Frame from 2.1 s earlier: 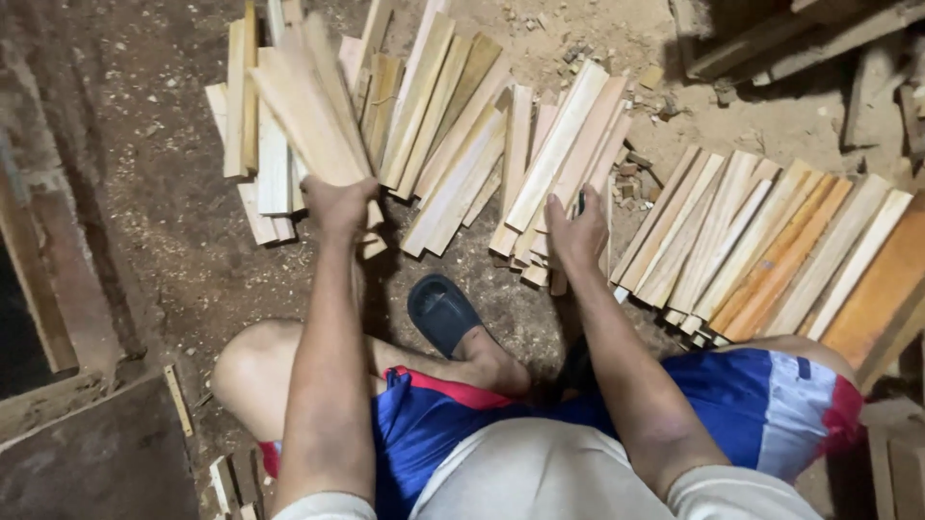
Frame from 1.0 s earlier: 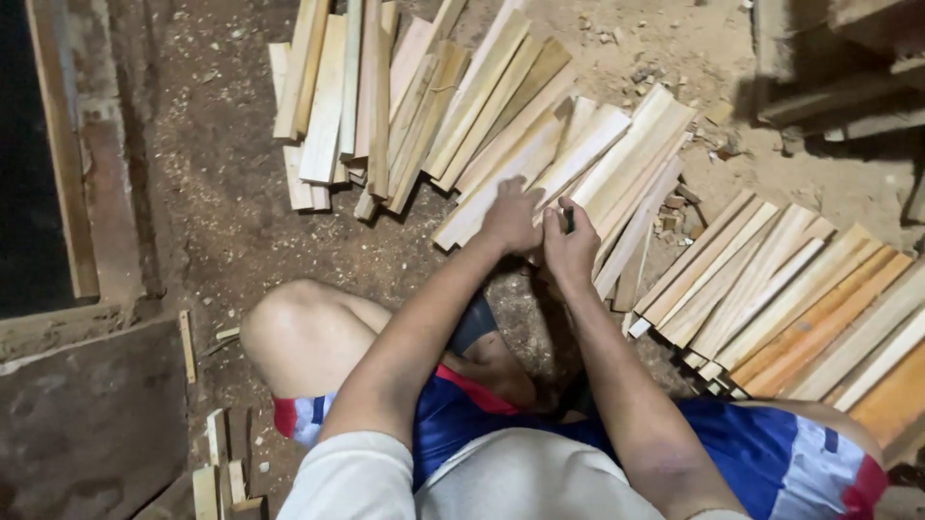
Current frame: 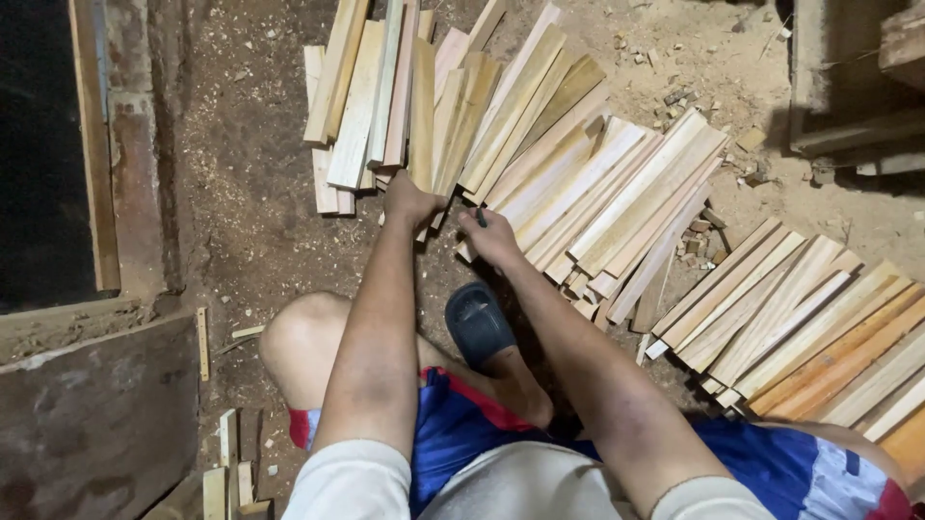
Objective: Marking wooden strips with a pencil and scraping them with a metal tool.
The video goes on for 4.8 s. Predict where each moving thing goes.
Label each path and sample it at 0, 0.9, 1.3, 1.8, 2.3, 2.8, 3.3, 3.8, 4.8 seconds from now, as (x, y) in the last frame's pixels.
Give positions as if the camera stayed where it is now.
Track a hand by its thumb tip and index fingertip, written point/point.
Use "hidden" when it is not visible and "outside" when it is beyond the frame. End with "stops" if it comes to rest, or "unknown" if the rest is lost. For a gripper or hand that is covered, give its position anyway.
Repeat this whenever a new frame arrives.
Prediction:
dark green pencil: (480, 217) (601, 240) (528, 183) (514, 181) (522, 177) (621, 257) (639, 259) (455, 162) (507, 136)
bunch of tan wooden strips: (451, 127) (626, 168) (632, 175) (632, 175) (632, 175) hidden hidden hidden hidden
bunch of yellowish wooden strips: (526, 108) (526, 108) (519, 98) (530, 108) (524, 105) (651, 166) (653, 191) (631, 175) (631, 175)
pink wooden strip: (402, 84) (402, 84) (402, 84) (402, 84) (402, 84) (402, 84) (402, 84) (389, 43) (507, 75)
left hand: (448, 210)/(421, 188) (573, 242)/(552, 197) (476, 153)/(451, 133) (500, 169)/(457, 143) (499, 173)/(478, 158) (603, 253)/(568, 208) (591, 250)/(565, 188) (409, 123)/(365, 106) (473, 168)/(474, 137)
right hand: (452, 220)/(462, 218) (586, 231)/(594, 227) (508, 178)/(508, 175) (496, 170)/(495, 194) (494, 165)/(501, 197) (614, 233)/(592, 254) (615, 240)/(654, 237) (433, 159)/(436, 162) (483, 119)/(483, 150)

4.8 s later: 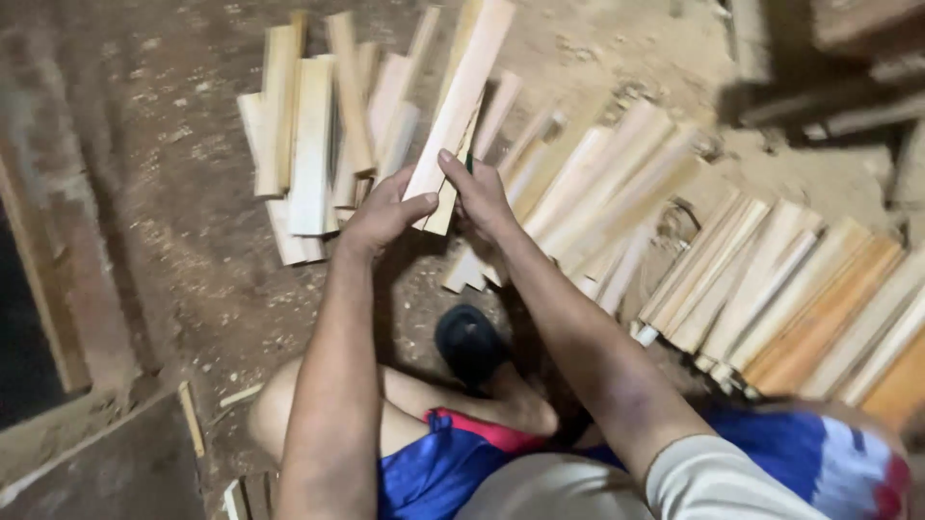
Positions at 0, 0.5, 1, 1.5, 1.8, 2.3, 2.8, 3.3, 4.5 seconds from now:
dark green pencil: (470, 165) (654, 294) (621, 264) (553, 204) (426, 194) (377, 156) (400, 138) (513, 205) (634, 192)
pink wooden strip: (461, 104) (667, 230) (598, 240) hidden hidden hidden hidden hidden hidden
wide pale yellow wooden strip: (451, 159) (674, 261) (631, 239) (639, 245) stops
bunch of pink, tan and white strips: (384, 123) (384, 123) (384, 123) (384, 123) (333, 121) (341, 113) (347, 109) (478, 142) (559, 205)
left hand: (441, 202)/(438, 170) (619, 319)/(609, 271) (556, 302)/(550, 285) (366, 225)/(354, 212) (332, 163)/(304, 156) (371, 156)/(329, 145) (358, 146)/(343, 132) (460, 213)/(446, 171) (502, 211)/(485, 187)
right hand: (443, 152)/(449, 181) (626, 269)/(630, 294) (607, 254)/(622, 263) (525, 200)/(522, 198) (407, 203)/(412, 207) (349, 150)/(371, 169) (361, 126)/(392, 147) (479, 197)/(493, 210) (611, 168)/(645, 171)

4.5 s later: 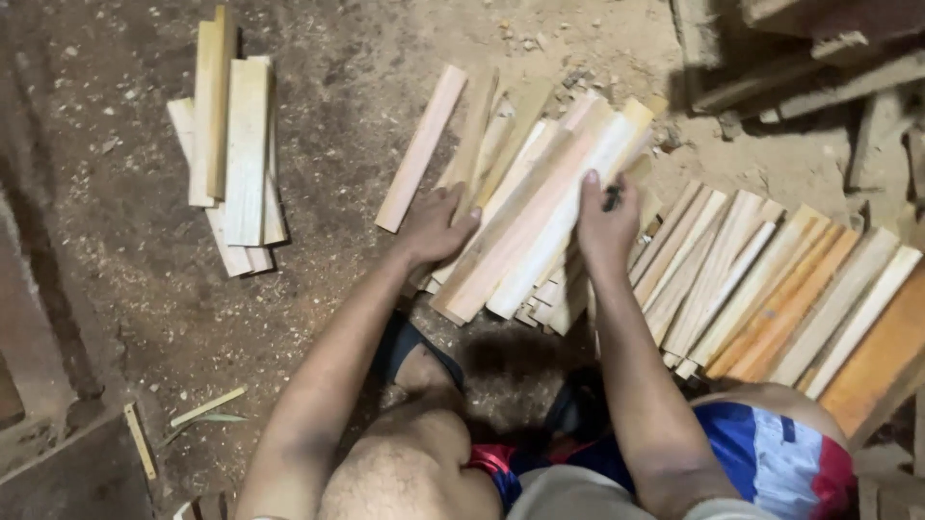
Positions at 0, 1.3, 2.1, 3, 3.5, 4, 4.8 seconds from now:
dark green pencil: (611, 196) hidden hidden (630, 299) (551, 249) (528, 257) (614, 301)
bunch of pink, tan and white strips: (542, 209) (650, 252) stops
bunch of cream and yellow strips: (228, 144) (230, 143) (379, 146) (615, 256) (547, 196) (525, 193) (509, 205)
left hand: (484, 217)/(465, 193) (236, 162)/(231, 184) (372, 183)/(369, 183) (652, 322)/(600, 302) (566, 259)/(530, 223) (503, 257)/(483, 217) (600, 254)/(585, 205)
right hand: (590, 173)/(621, 177) (226, 173)/(284, 188) (370, 184)/(409, 201) (630, 286)/(596, 284) (537, 244)/(523, 248) (511, 264)/(508, 274) (592, 286)/(604, 297)

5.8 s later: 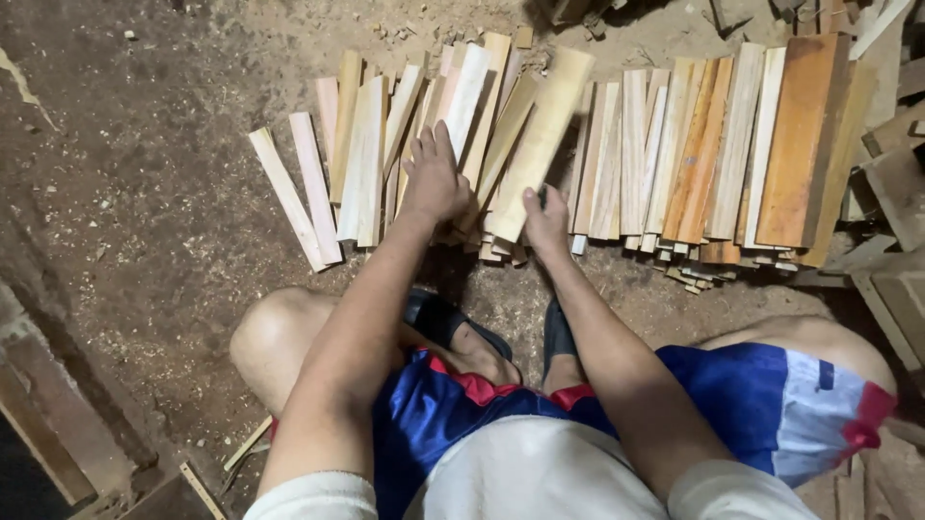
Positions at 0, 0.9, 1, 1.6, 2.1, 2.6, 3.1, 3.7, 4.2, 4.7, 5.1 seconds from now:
dark green pencil: (542, 196) (540, 213) (540, 212) (535, 209) (521, 219) (538, 203) (535, 213) (542, 192) (563, 216) (557, 238) (542, 232)
wide pale yellow wooden strip: (539, 144) (473, 140) (473, 140) (473, 140) (473, 140) (473, 140) (464, 139) (456, 142) (479, 163) (460, 160) (463, 183)
brown wooden template with end block: hidden hidden hidden hidden hidden (516, 181) (516, 174) (511, 139) (517, 121) (488, 134) (481, 144)
left hand: (457, 177)/(439, 125) (482, 198)/(442, 132) (479, 199)/(442, 132) (473, 197)/(437, 133) (474, 198)/(439, 134) (481, 193)/(445, 133) (474, 189)/(438, 132) (470, 144)/(454, 140) (503, 180)/(478, 157) (505, 196)/(491, 165) (455, 157)/(473, 154)
right hand: (525, 192)/(531, 187) (528, 216)/(545, 216) (525, 212)/(543, 221) (528, 202)/(516, 215) (511, 226)/(522, 229) (524, 210)/(532, 218) (519, 206)/(516, 223) (516, 217)/(516, 206) (519, 225)/(537, 166) (530, 239)/(542, 187) (506, 242)/(515, 190)

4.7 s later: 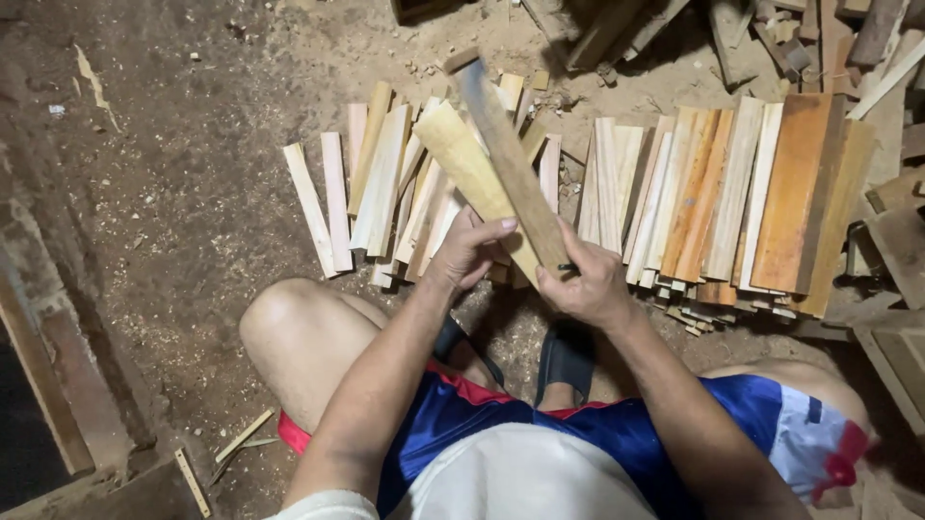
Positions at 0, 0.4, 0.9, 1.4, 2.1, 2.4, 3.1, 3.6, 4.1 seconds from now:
dark green pencil: (567, 269) (553, 262) (554, 262) (538, 285) (545, 293) (555, 288) (606, 292) (589, 292) (589, 292)
wide pale yellow wooden strip: (480, 188) (481, 210) (480, 195) (489, 169) (474, 172) (473, 171) (532, 178) (512, 175) (503, 178)
brown wooden template with end block: (509, 166) (501, 175) (517, 164) (480, 188) (462, 188) (460, 184) (516, 187) (496, 187) (490, 191)
left hand: (519, 225)/(509, 195) (475, 185)/(494, 183) (490, 188)/(502, 191) (515, 212)/(516, 178) (490, 198)/(487, 169) (490, 196)/(486, 167) (557, 226)/(554, 187) (538, 213)/(532, 176) (530, 213)/(523, 178)
right hand: (541, 268)/(556, 219) (517, 268)/(530, 220) (520, 261)/(541, 212) (518, 278)/(531, 234) (521, 279)/(535, 245) (524, 281)/(539, 244) (558, 282)/(589, 248) (559, 270)/(580, 250) (557, 272)/(577, 252)

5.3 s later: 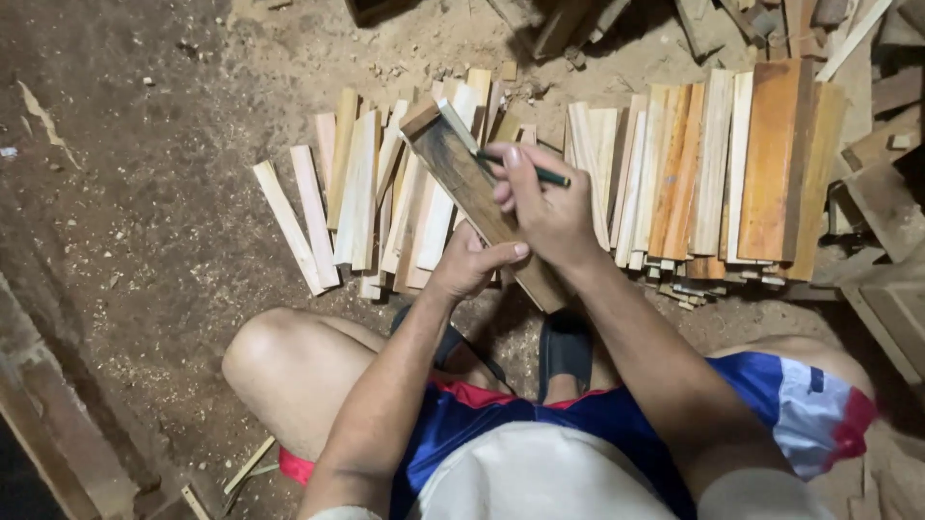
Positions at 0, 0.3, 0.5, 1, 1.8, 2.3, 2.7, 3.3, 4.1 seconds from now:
dark green pencil: (532, 170) (555, 228) (588, 246) (517, 248) (557, 234) (524, 199) (522, 193) (521, 243) (560, 224)
wide pale yellow wooden strip: (484, 162) (424, 155) (408, 152) (454, 161) (463, 171) (465, 163) (464, 166) (445, 151) (456, 160)
brown wooden template with end block: (483, 209) (412, 174) (393, 170) (441, 188) (451, 205) (459, 204) (451, 204) (434, 184) (448, 190)
left hand: (526, 255)/(521, 216) (460, 200)/(450, 154) (439, 188)/(424, 144) (499, 219)/(485, 164) (508, 236)/(497, 177) (510, 240)/(505, 195) (506, 244)/(498, 199) (486, 202)/(462, 172) (487, 209)/(482, 169)
right hand: (508, 148)/(487, 150) (538, 214)/(523, 215) (569, 232)/(556, 231) (489, 253)/(508, 224) (536, 221)/(528, 210) (508, 181)/(491, 176) (505, 175)/(486, 174) (495, 254)/(512, 219) (506, 252)/(533, 212)

